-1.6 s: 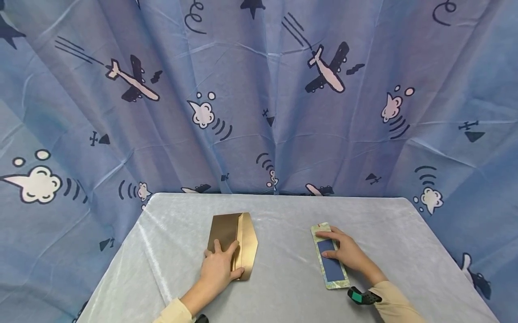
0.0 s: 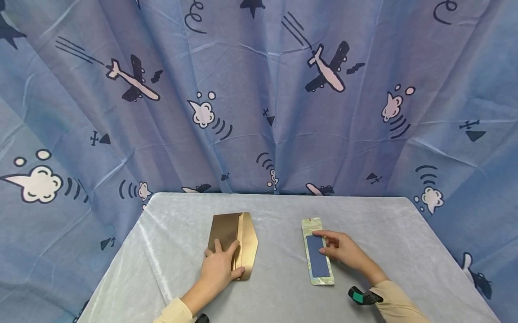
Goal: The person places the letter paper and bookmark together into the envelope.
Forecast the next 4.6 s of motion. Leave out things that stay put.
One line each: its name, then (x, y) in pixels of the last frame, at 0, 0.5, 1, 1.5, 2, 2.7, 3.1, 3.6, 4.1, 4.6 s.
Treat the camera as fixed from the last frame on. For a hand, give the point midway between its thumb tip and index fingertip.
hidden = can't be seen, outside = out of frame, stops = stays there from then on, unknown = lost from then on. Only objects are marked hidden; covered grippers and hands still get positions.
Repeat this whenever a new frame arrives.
blue letter paper and pale green bookmark stack: (317, 251) (301, 250) (284, 246) (266, 241) (256, 240) (250, 240) (248, 241) (246, 241) stops
right hand: (324, 240) (308, 238) (293, 233) (275, 229) (265, 229) (259, 228) (258, 229) (256, 229) stops

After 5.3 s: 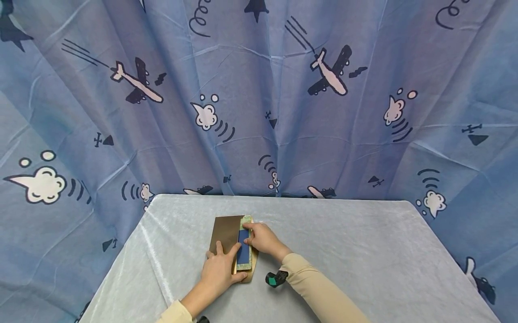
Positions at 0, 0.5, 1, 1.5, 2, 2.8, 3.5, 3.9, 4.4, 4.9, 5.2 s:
right hand: (252, 232) (252, 233) (253, 229) (261, 226) (260, 232) (258, 232) stops

